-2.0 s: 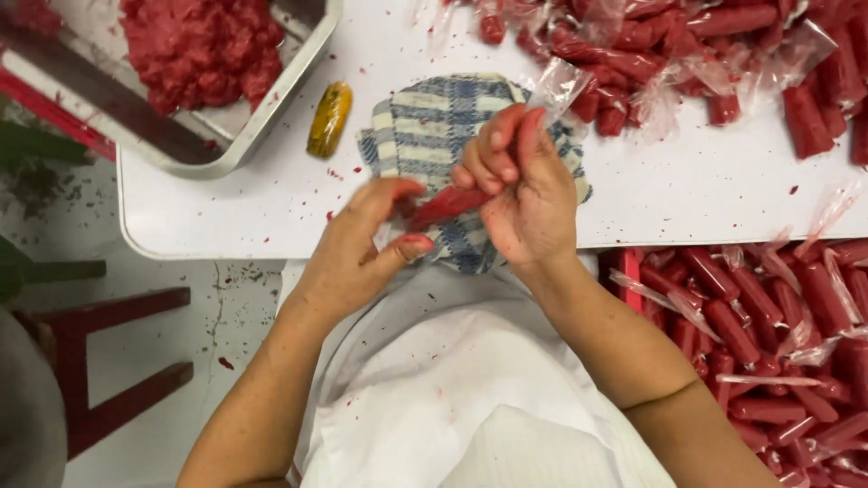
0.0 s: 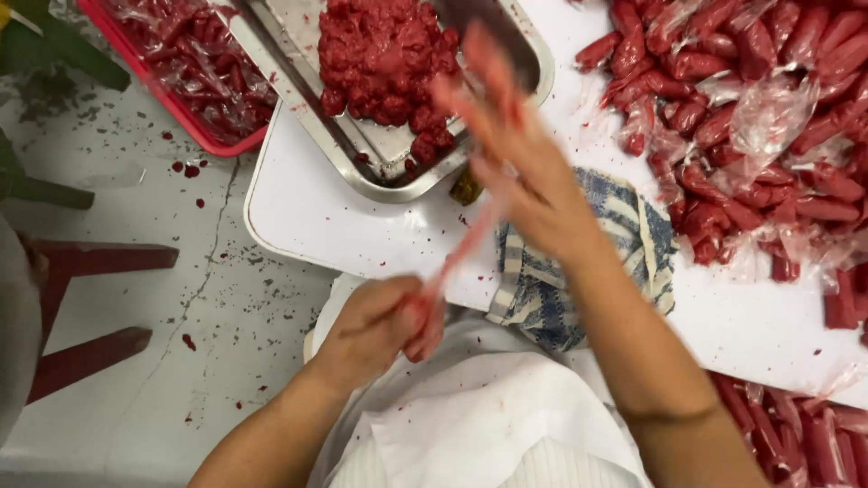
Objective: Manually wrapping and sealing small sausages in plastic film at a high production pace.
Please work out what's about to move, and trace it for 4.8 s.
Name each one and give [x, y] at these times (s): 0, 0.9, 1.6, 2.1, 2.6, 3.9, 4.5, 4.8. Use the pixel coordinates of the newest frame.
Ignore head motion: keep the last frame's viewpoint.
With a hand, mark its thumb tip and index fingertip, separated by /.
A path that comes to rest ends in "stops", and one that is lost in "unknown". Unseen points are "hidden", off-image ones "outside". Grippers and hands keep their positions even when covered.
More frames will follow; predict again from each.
red sausage in plastic film: [423, 323] [642, 317] [557, 322] [571, 269] [580, 294] [577, 286] hidden hidden
red sausage in plastic film: hidden hidden hidden hidden hidden hidden [676, 51] [598, 50]
left hand: [425, 322]/[433, 346] [677, 313]/[688, 333] [517, 363]/[523, 371] [597, 304]/[598, 324] [580, 292]/[575, 303] [576, 260]/[571, 267] [641, 181]/[649, 153] [640, 105]/[639, 59]
right hand: [472, 144]/[449, 98] [635, 302]/[613, 317] [574, 371]/[550, 369] [616, 286]/[606, 287] [591, 295]/[586, 310] [600, 309]/[574, 297] [730, 192]/[726, 183] [817, 290]/[792, 264]

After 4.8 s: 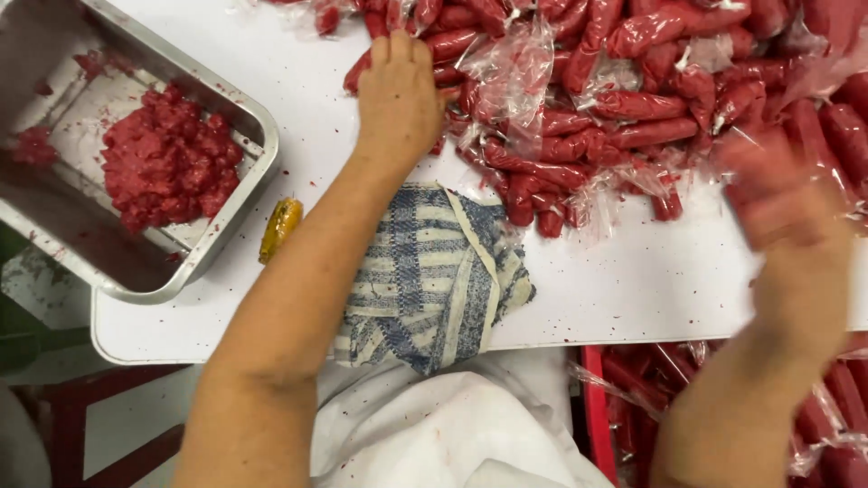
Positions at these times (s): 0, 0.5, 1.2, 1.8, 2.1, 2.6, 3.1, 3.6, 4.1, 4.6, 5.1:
red sausage in plastic film: [364, 73] [394, 229] [333, 385] [318, 361] [301, 365] [248, 397] [135, 421] [190, 413] [290, 352] [381, 320] [346, 486]
left hand: [449, 99]/[420, 59] [400, 238]/[398, 231] [347, 349]/[373, 280] [354, 351]/[354, 351] [343, 359]/[324, 362] [297, 395]/[285, 395] [230, 408]/[226, 424] [197, 401]/[234, 331] [288, 322]/[306, 352] [357, 373]/[375, 387] [355, 412]/[356, 415]
right hand: [631, 241]/[610, 217] [421, 305]/[427, 230] [420, 267]/[404, 293] [381, 317]/[367, 312] [357, 313]/[369, 331] [317, 318]/[350, 304] [59, 229]/[235, 112] [249, 360]/[254, 372] [376, 333]/[384, 352] [359, 376]/[361, 365] [400, 457]/[391, 457]

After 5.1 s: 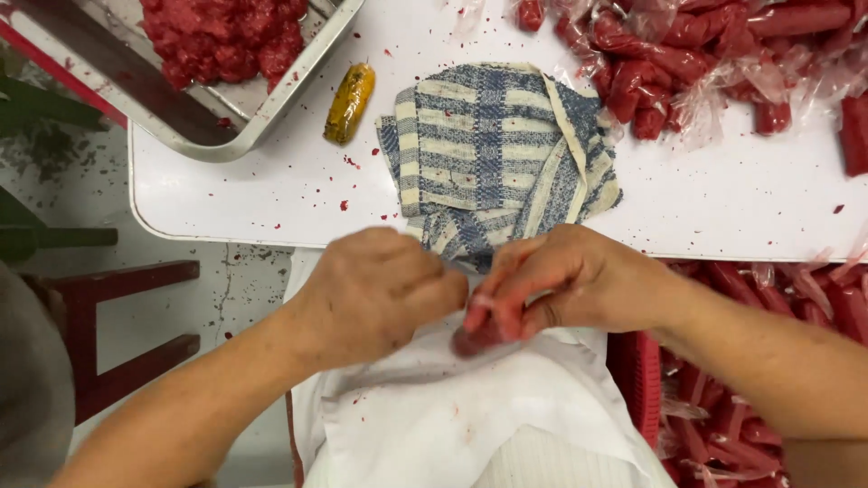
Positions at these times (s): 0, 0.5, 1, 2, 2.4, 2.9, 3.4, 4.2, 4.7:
yellow taped pricking tool: [350, 103] [350, 103] [350, 103] [486, 161] [481, 153] [520, 165] [448, 94] [396, 111] [396, 111]
red sausage in plastic film: [483, 333] [450, 156] [471, 199] [551, 145] [549, 142] [553, 135] [552, 140] [540, 143] [519, 200]
left hand: [458, 279]/[450, 287] [496, 190]/[502, 217] [456, 234]/[448, 257] [460, 162]/[482, 146] [461, 156]/[481, 137] [514, 175]/[531, 165] [498, 143]/[475, 68] [540, 184]/[521, 119] [491, 169]/[500, 169]
right hand: [510, 324]/[499, 325] [509, 172]/[506, 171] [473, 236]/[468, 241] [592, 136]/[599, 126] [590, 130]/[596, 120] [600, 117]/[586, 113] [576, 122]/[561, 119] [540, 129]/[571, 82] [539, 200]/[508, 196]

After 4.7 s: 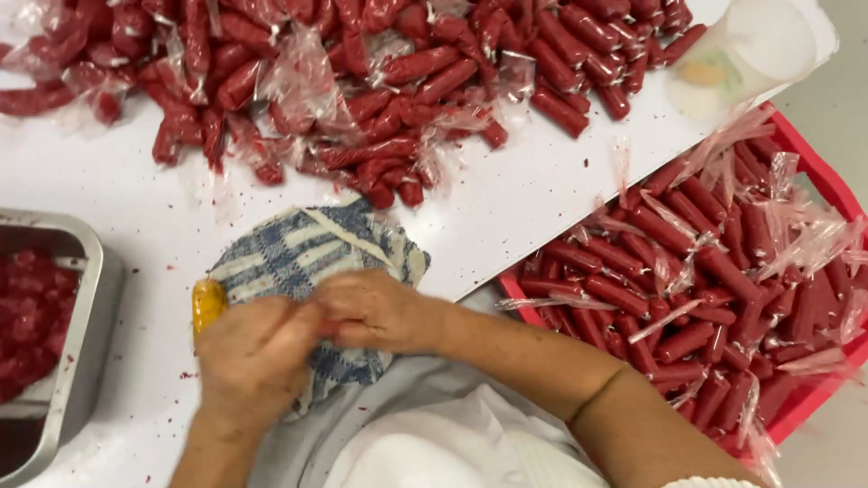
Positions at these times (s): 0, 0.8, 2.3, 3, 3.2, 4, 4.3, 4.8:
bunch of red sausages in film: hidden hidden [123, 28] [132, 54] [151, 134] [215, 204] stops
small red sausage in plastic film: hidden hidden outside outside outside [6, 77] [102, 46] hidden
left hand: [296, 311]/[306, 305] [208, 269]/[195, 244] outside outside [117, 64]/[102, 70] [11, 53]/outside [103, 69]/[93, 58] [315, 325]/[320, 307]
right hand: [318, 333]/[305, 335] [513, 15]/outside [317, 312]/[301, 309] [316, 307]/[305, 308] [312, 307]/[304, 304] [327, 314]/[305, 311] [318, 309]/[302, 307] [337, 227]/[297, 245]

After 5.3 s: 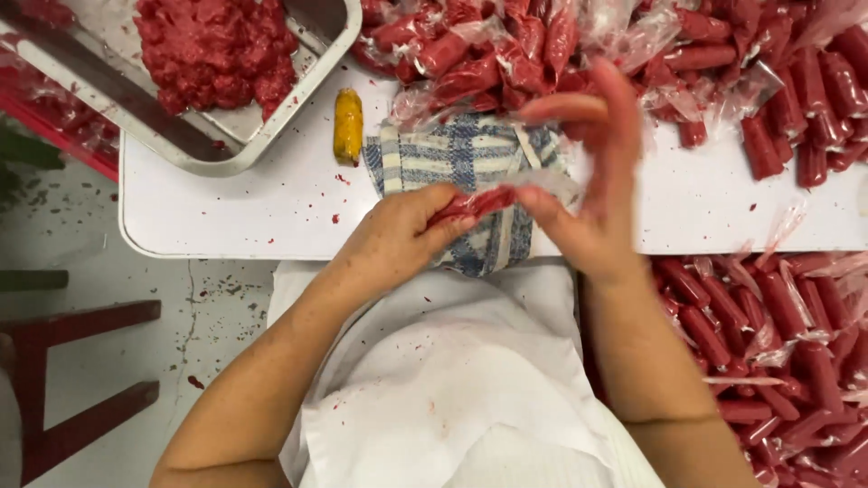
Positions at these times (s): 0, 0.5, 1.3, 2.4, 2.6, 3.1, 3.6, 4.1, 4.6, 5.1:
yellow taped pricking tool: [347, 126] [347, 126] [347, 126] [347, 126] [347, 126] [347, 126] [347, 126] [347, 126] [357, 148] [466, 205]
red sausage in plastic film: [468, 206] [423, 229] [225, 318] [555, 172] [471, 187] [477, 229] [463, 193] [464, 217] [523, 180] [518, 179]
left hand: [474, 223]/[455, 225] [439, 236]/[415, 247] [247, 314]/[230, 322] [513, 199]/[520, 191] [431, 235]/[449, 173] [452, 282]/[447, 290] [495, 205]/[507, 230] [466, 207]/[458, 230] [367, 166]/[374, 151] [465, 209]/[474, 190]
right hand: [519, 177]/[543, 109] [463, 202]/[468, 221] [352, 50]/[332, 46] [539, 189]/[542, 212] [515, 181]/[513, 194] [496, 275]/[478, 283] [524, 190]/[516, 190] [489, 209]/[487, 219] [558, 175]/[561, 165] [550, 172]/[553, 169]

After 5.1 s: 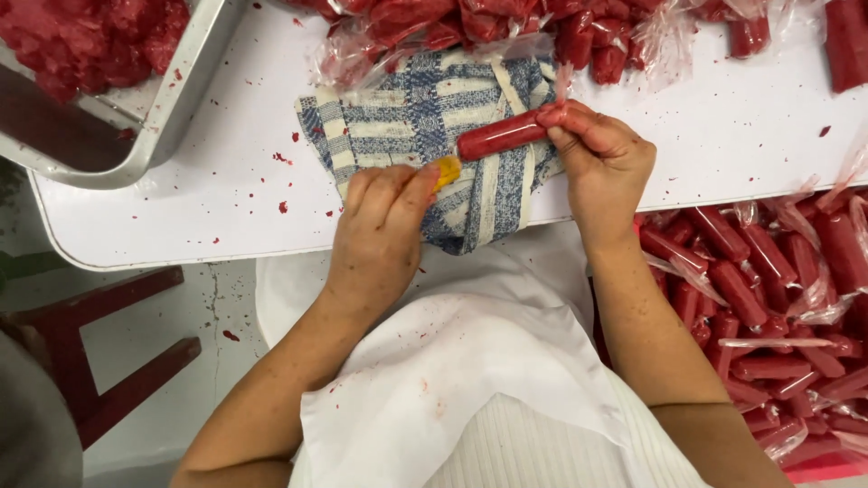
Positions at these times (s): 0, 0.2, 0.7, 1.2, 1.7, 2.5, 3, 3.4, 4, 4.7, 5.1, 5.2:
yellow taped pricking tool: [442, 172] [441, 160] [313, 99] [233, 104] stops
red sausage in plastic film: [502, 136] [504, 136] [499, 133] [454, 159] [464, 142] hidden hidden hidden hidden hidden hidden hidden
red sausage in plastic film: hidden hidden hidden hidden hidden hidden [394, 28] [362, 187] [342, 174] [343, 202] [389, 180] [400, 176]
left hand: [427, 191]/[434, 169] [427, 172]/[433, 148] [381, 144]/[319, 50] [479, 201]/[435, 164] [456, 156]/[466, 149] [384, 77]/[379, 9] [394, 25]/outside [340, 220]/[327, 201] [257, 90]/[337, 128] [178, 183]/[281, 177] [357, 243]/[393, 268] [375, 249]/[398, 270]
right hand: [542, 123]/[545, 119] [544, 122]/[546, 117] [531, 124]/[534, 111] [484, 180]/[457, 166] [440, 161]/[464, 116] unknown

